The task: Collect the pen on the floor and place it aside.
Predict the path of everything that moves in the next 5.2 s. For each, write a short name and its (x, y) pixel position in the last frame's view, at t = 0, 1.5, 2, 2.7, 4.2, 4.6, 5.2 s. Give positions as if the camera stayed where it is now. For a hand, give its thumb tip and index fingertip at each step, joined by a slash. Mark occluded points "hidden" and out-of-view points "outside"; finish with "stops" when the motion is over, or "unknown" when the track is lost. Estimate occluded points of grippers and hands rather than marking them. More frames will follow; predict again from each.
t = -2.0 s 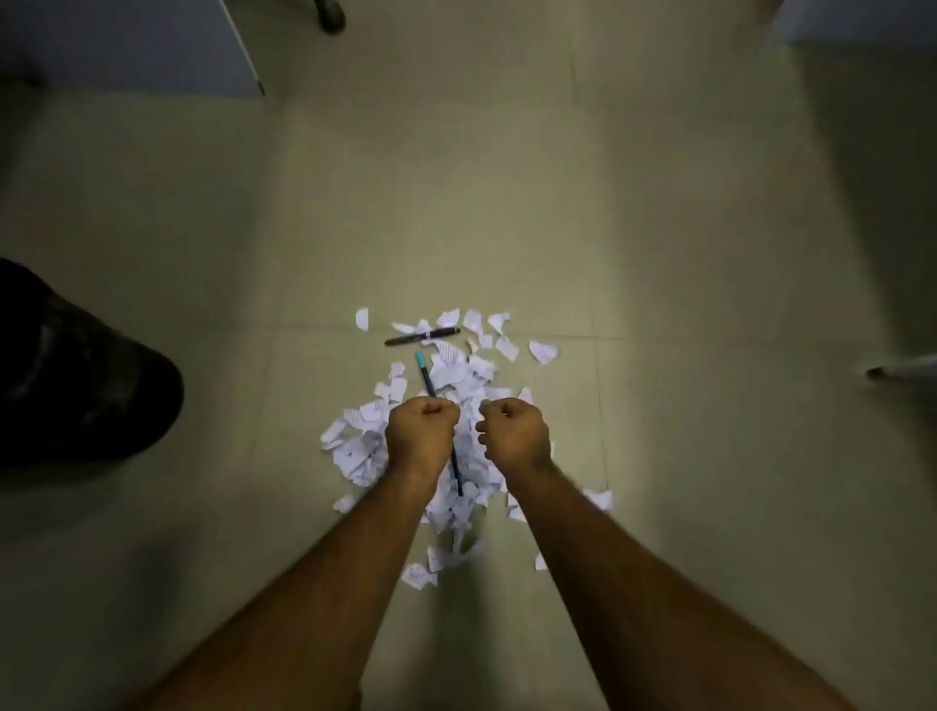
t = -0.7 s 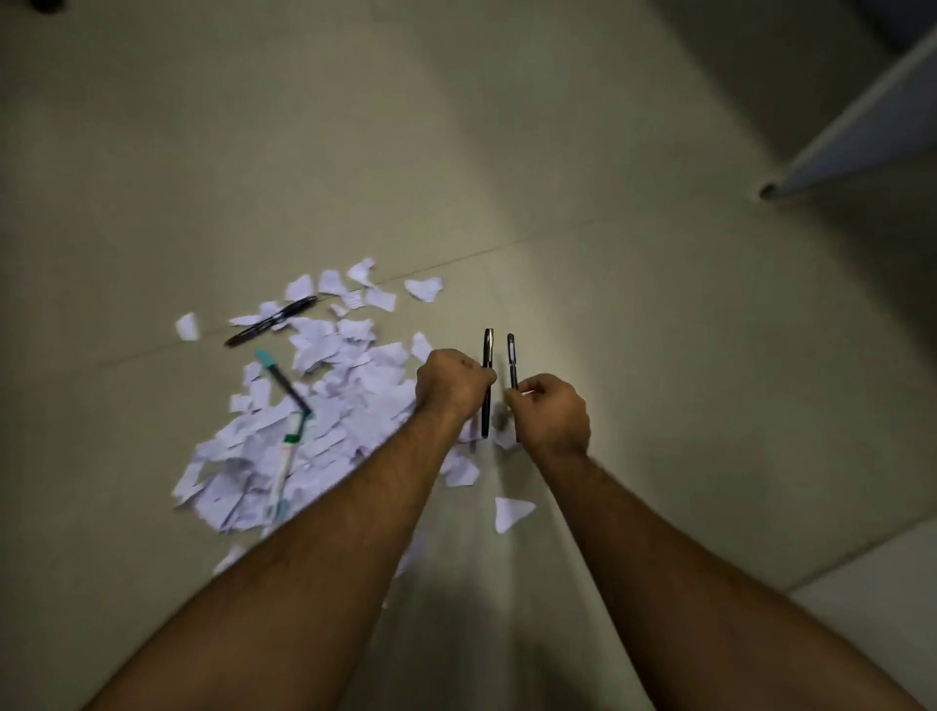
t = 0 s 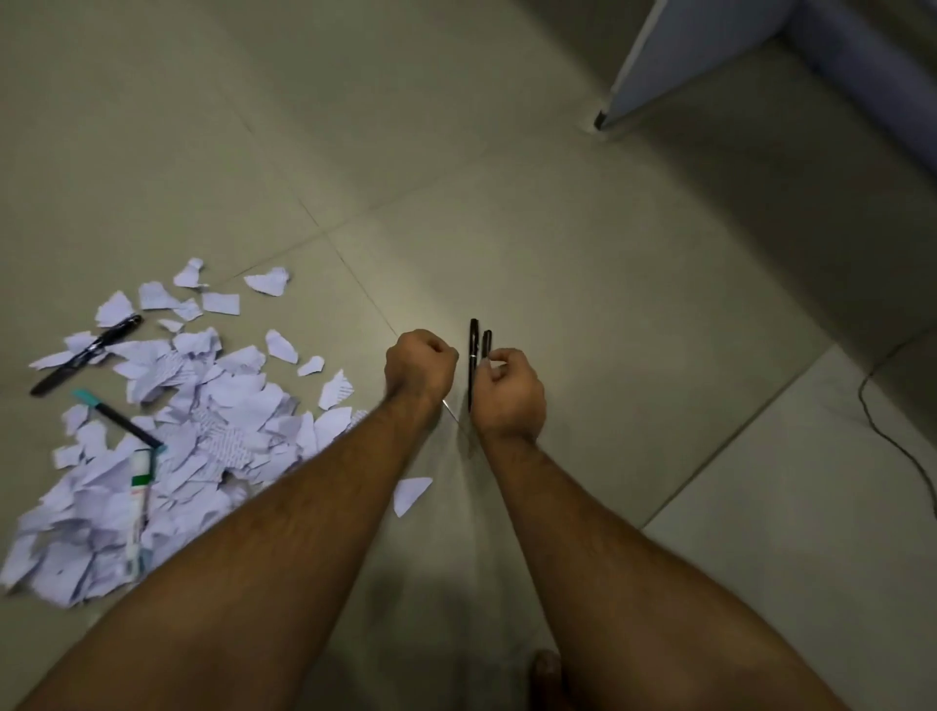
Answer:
white marker with green cap: (138, 509) (90, 483) (369, 356) (498, 369) stops
dark pen with teal cap: (120, 419) (110, 423) (390, 331) (507, 368) stops
light blue pen: (136, 566) (136, 566) (136, 566) (136, 566) (83, 515) (96, 450) (108, 451)
black pen with silver trim: (86, 355) (86, 355) (86, 355) (86, 355) (86, 355) (86, 355) (95, 372)
left hand: (448, 354)/(451, 356) (91, 480)/(93, 494) (369, 338)/(368, 351) (498, 351)/(490, 354) (96, 512)/(84, 530) (99, 466)/(96, 463) (115, 459)/(103, 462)
right hand: (488, 364)/(491, 361) (127, 455)/(148, 446) (390, 378)/(395, 376) (531, 399)/(540, 401) (128, 469)/(130, 463) (84, 394)/(76, 378) (70, 370)/(64, 364)

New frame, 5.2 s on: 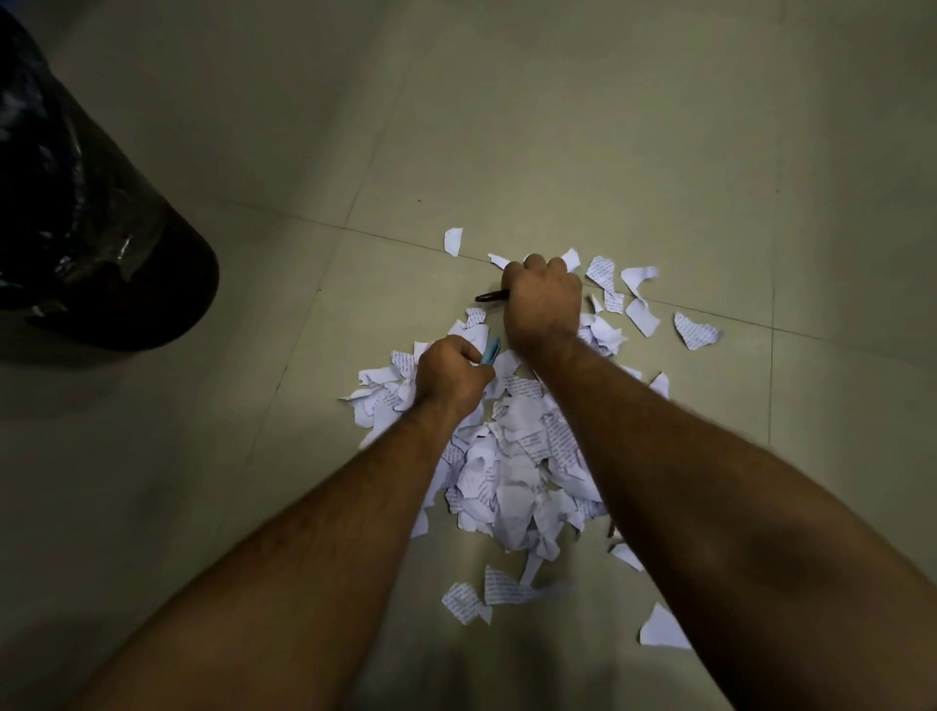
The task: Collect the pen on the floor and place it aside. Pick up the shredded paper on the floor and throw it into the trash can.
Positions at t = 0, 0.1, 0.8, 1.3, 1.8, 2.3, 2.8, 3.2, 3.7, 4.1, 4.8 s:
light blue pen: (488, 359) (488, 358) (583, 385) (851, 596) (890, 651) (876, 657) stops
black pen with silver trim: (521, 295) (522, 293) (661, 364) (915, 626) (889, 670) stops
black lined trash can: (85, 213) (85, 213) (85, 213) (85, 213) (85, 213) (85, 213) (85, 213) (85, 213) (27, 201) (92, 222) (98, 222)
left hand: (489, 371)/(480, 365) (489, 371)/(480, 366) (611, 357)/(595, 363) (894, 592)/(873, 587) outside/(914, 634) (828, 514)/(825, 519) (451, 349)/(449, 359) (48, 223)/outside (69, 216)/(56, 199) (191, 279)/(135, 229) (529, 488)/(495, 403)
right hand: (522, 287)/(517, 277) (523, 287)/(519, 276) (669, 394)/(676, 385) (927, 662)/(929, 653) outside (891, 566)/(896, 546) (498, 359)/(489, 346) (250, 261)/(249, 254) (236, 223)/(232, 214) (331, 231)/(324, 222) (557, 465)/(587, 437)

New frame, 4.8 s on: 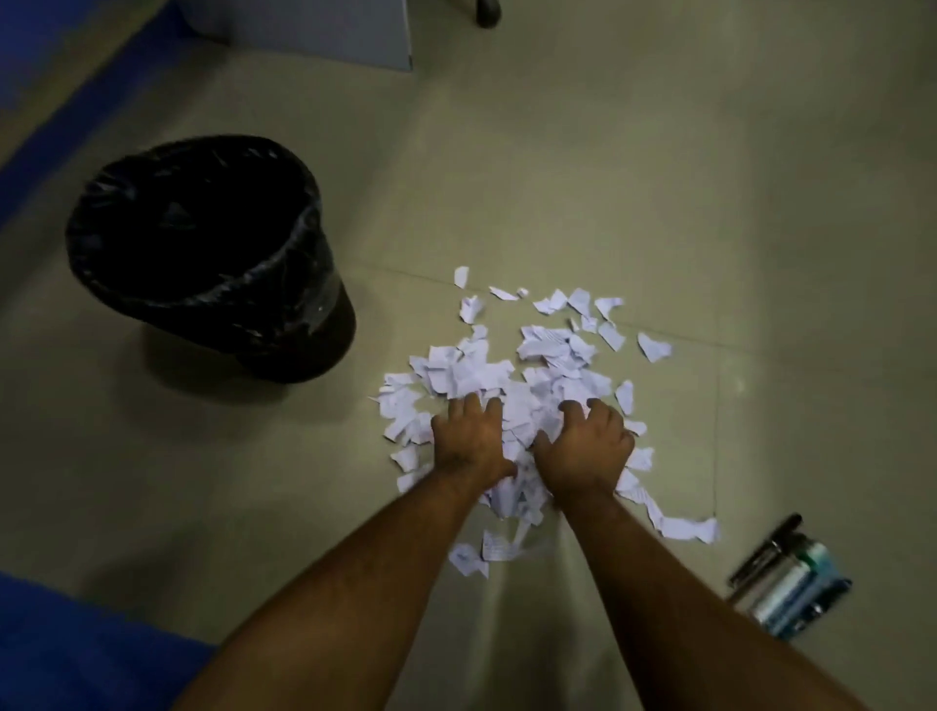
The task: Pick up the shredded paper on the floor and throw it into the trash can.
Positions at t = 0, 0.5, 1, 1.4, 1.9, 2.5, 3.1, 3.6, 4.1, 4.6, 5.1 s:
torn white paper scraps: (515, 408) (525, 424) (521, 408) (455, 321) (199, 149) (506, 407) (506, 407) (506, 407) (499, 399) (503, 407) (515, 379)
left hand: (518, 464)/(491, 398) (497, 424)/(504, 412) (490, 383)/(497, 377) (440, 314)/(439, 307) (172, 132)/(161, 137) (181, 198)/(175, 175) (469, 292)/(465, 285) (494, 487)/(502, 414) (475, 416)/(475, 394) (473, 415)/(479, 405) (493, 372)/(485, 387)
right hand: (540, 445)/(564, 424) (539, 447)/(550, 426) (555, 414)/(558, 418) (489, 325)/(490, 343) (208, 147)/(211, 158) (214, 166)/(225, 150) (493, 282)/(489, 279) (519, 481)/(544, 412) (486, 427)/(509, 374) (534, 417)/(534, 411) (557, 384)/(556, 397)

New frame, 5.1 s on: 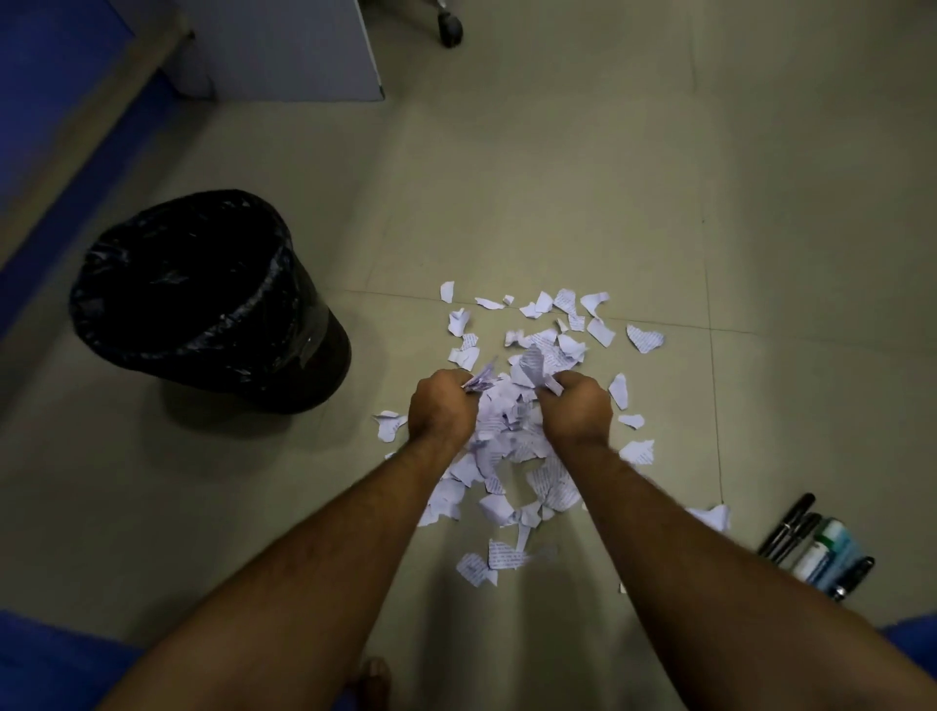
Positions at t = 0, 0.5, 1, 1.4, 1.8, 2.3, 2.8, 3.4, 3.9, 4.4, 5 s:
torn white paper scraps: (511, 386) (358, 228) (260, 253) (490, 450) (490, 450) (510, 436) stops
left hand: (478, 383)/(473, 398) (312, 239)/(303, 243) (175, 262)/(169, 275) (188, 257)/(205, 251) (370, 261)/(376, 247) (520, 506)/(505, 445) (527, 504)/(533, 461) (558, 540)/(550, 488) (486, 523)/(460, 523) (491, 511)/(488, 511) (511, 493)/(499, 491)
right hand: (543, 387)/(543, 400) (346, 233)/(362, 263) (149, 239)/(176, 240) (203, 222)/(200, 223) (396, 228)/(394, 231) (527, 486)/(575, 440) (589, 500)/(624, 468) (605, 560)/(630, 539) (542, 515)/(584, 473) (552, 505)/(564, 482) (566, 489)/(587, 466)

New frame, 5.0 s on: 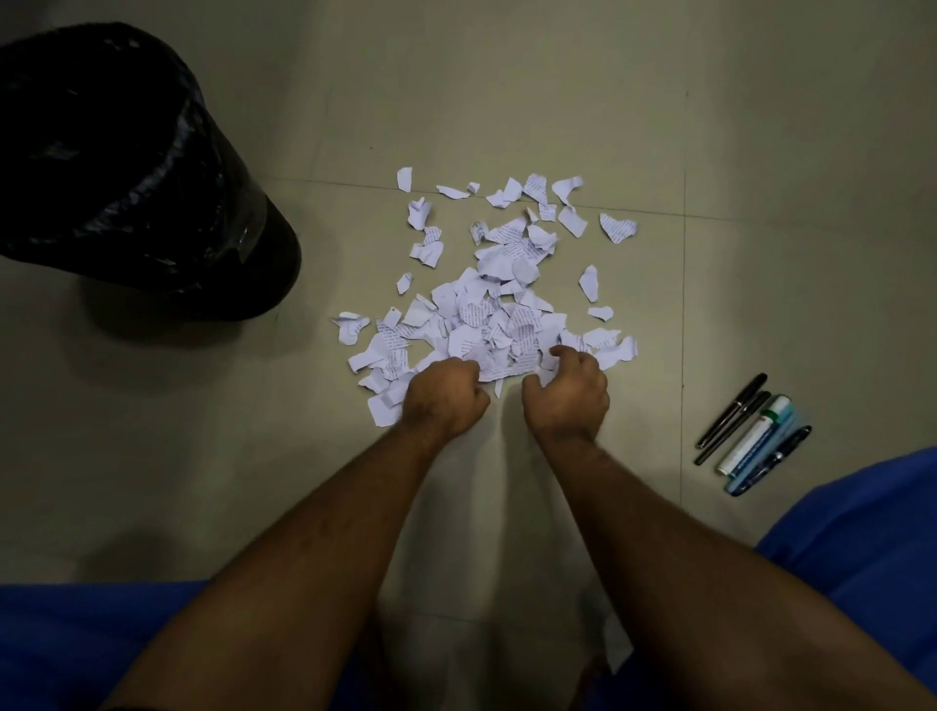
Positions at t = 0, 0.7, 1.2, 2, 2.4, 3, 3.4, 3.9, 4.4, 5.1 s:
torn white paper scraps: (480, 334) (463, 325) (482, 327) (483, 349) (470, 310) (190, 53) (4, 94) (79, 182) (79, 182) (488, 270)
left hand: (480, 386)/(468, 386) (398, 363)/(390, 331) (471, 358)/(453, 288) (449, 345)/(451, 343) (425, 315)/(438, 308) (116, 51)/(139, 32) (9, 127)/outside (29, 108)/(26, 82) (347, 176)/(352, 162) (472, 213)/(462, 178)
right hand: (535, 379)/(556, 357) (501, 354)/(546, 311) (482, 367)/(505, 288) (511, 362)/(507, 349) (512, 299)/(502, 296) (232, 43)/(201, 30) (24, 68)/(18, 74) (34, 55)/(39, 52) (385, 147)/(385, 130) (516, 221)/(556, 187)

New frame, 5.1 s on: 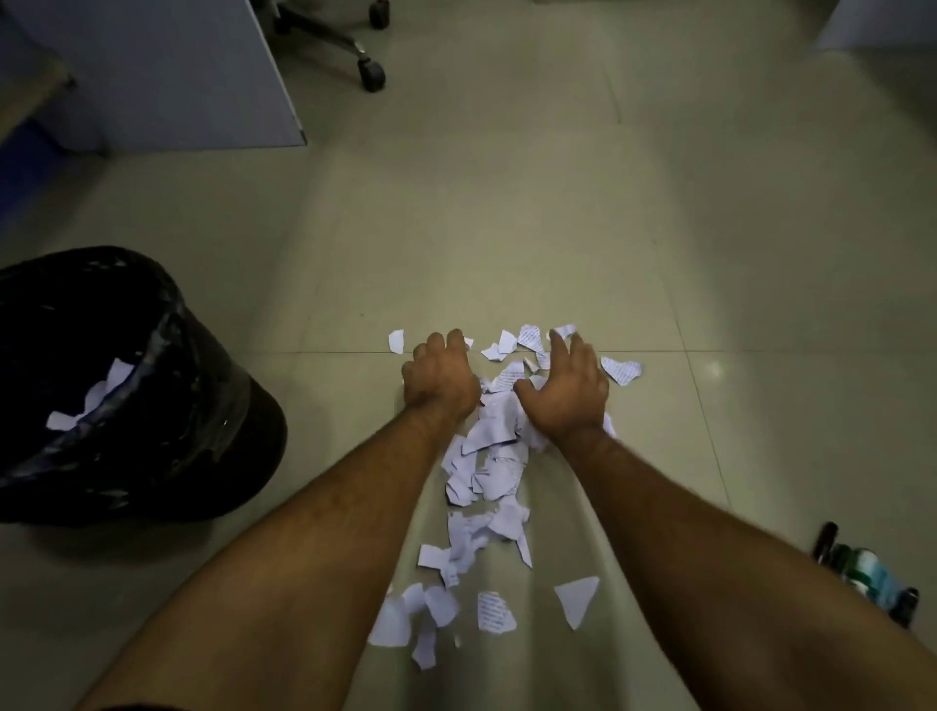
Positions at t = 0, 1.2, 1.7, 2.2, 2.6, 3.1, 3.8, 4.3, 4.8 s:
torn white paper scraps: (495, 432) (515, 433) (490, 490) (487, 521) (489, 502) (403, 368) (142, 358) (447, 552) (447, 552)
left hand: (471, 374)/(457, 340) (531, 430)/(521, 410) (486, 503)/(468, 430) (475, 562)/(483, 501) (435, 530)/(443, 532) (336, 394)/(325, 402) outside (71, 329)/(106, 309) (421, 525)/(405, 488)
right hand: (518, 378)/(553, 339) (542, 408)/(555, 387) (505, 520)/(511, 428) (505, 536)/(503, 503) (542, 510)/(545, 517) (436, 381)/(444, 405) (8, 349)/(56, 340) (108, 275)/(100, 257) (477, 527)/(504, 484)

